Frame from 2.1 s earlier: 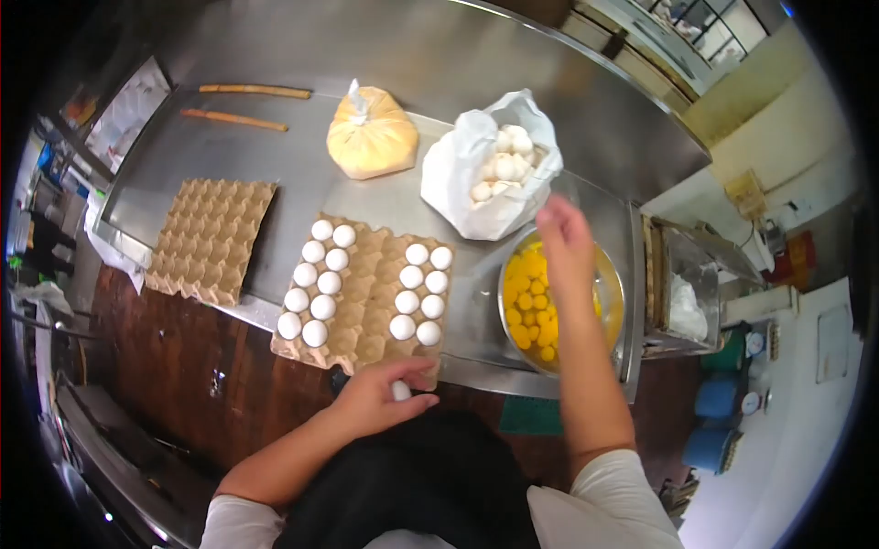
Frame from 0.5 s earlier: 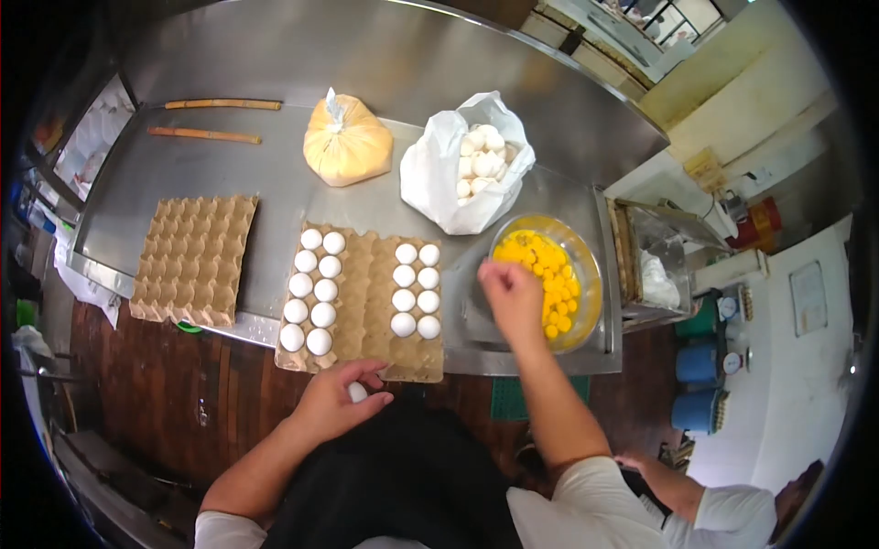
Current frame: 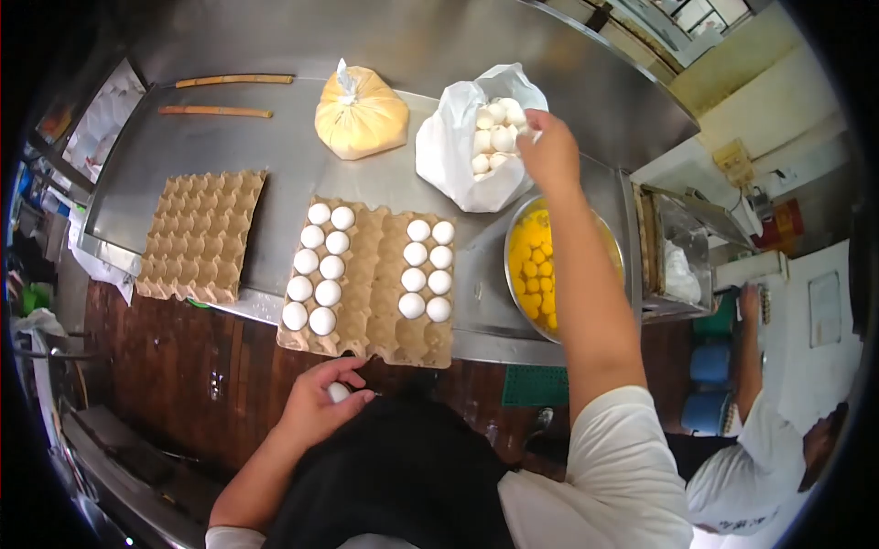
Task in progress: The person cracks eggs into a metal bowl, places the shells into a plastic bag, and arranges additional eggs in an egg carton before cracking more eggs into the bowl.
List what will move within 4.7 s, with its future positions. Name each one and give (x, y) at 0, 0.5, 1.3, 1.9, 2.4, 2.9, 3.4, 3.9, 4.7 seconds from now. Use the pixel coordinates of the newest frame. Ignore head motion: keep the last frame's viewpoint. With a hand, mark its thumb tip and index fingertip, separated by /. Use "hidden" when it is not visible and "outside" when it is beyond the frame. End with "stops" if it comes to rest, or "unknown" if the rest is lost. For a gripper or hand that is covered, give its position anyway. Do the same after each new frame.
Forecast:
white egg: (338, 393) (367, 370) (349, 389) (344, 371) (346, 372) (353, 371) (337, 374) (372, 368) (596, 371)
left hand: (368, 397)/(362, 362) (397, 380)/(396, 343) (380, 396)/(376, 361) (372, 377)/(369, 341) (375, 378)/(371, 344) (381, 378)/(378, 340) (366, 374)/(364, 344) (372, 317)/(405, 328) (507, 373)/(507, 375)
right hand: (522, 134)/(529, 117) (484, 316)/(484, 299) (514, 121)/(531, 109) (476, 319)/(485, 299) (472, 324)/(477, 313) (471, 331)/(476, 331) (525, 130)/(528, 126) (530, 176)/(547, 145) (587, 373)/(607, 364)

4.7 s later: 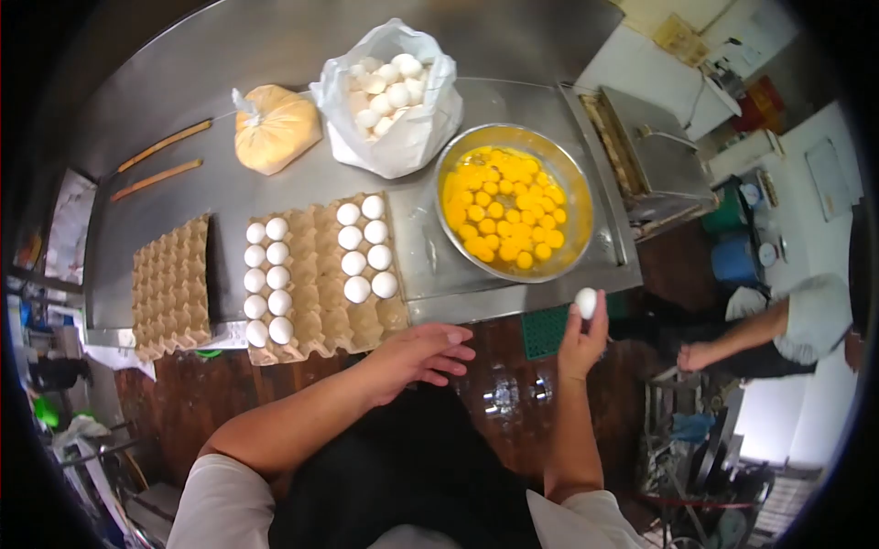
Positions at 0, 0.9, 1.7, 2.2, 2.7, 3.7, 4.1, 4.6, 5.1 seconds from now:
white egg: (586, 302) (553, 245) (548, 209) (389, 73) hidden hidden hidden hidden hidden
white egg: (385, 284) (385, 284) (385, 284) (385, 284) (385, 284) (586, 302) (589, 288) (548, 241) (536, 224)
white egg: (357, 288) (357, 288) (357, 288) (357, 288) (357, 288) (341, 271) (444, 296) (523, 238) (512, 222)
left hand: (454, 332)/(467, 334) (564, 247)/(561, 226) (549, 207)/(543, 182) (273, 259)/(377, 276) unknown
right hand: (575, 307)/(596, 291) (577, 226)/(546, 231) (567, 194)/(550, 198) (433, 53)/(418, 65) (361, 256)/(359, 237) (587, 302)/(592, 290) (584, 294)/(601, 274) (568, 222)/(539, 226) (553, 202)/(533, 217)

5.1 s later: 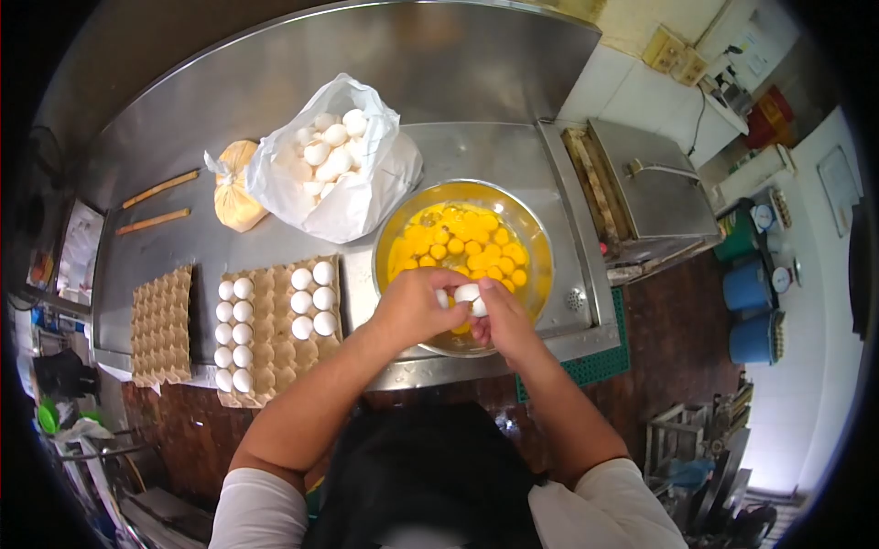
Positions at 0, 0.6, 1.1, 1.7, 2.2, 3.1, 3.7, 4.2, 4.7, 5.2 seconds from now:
white egg: (471, 298) (462, 262) (348, 154) hidden hidden hidden hidden hidden hidden hidden
white egg: (441, 298) (427, 272) (320, 327) (339, 390) (503, 392) (503, 322) (490, 291) (495, 282) (365, 192) hidden
left hand: (462, 306)/(461, 285) (456, 277)/(454, 253) (347, 316)/(332, 287) (297, 350)/(345, 347) (331, 404)/(357, 396) (501, 331)/(503, 307) (489, 300)/(488, 280) (480, 292)/(487, 267) (371, 390)/(353, 340) (322, 429)/(331, 390)
right hand: (485, 278)/(465, 292) (506, 261)/(502, 256) (359, 129)/(352, 140) (332, 415)/(338, 376) (491, 403)/(517, 387) (528, 307)/(499, 308) (509, 278)/(488, 287) (504, 281)/(506, 274) (381, 173)/(365, 182) (488, 385)/(486, 374)

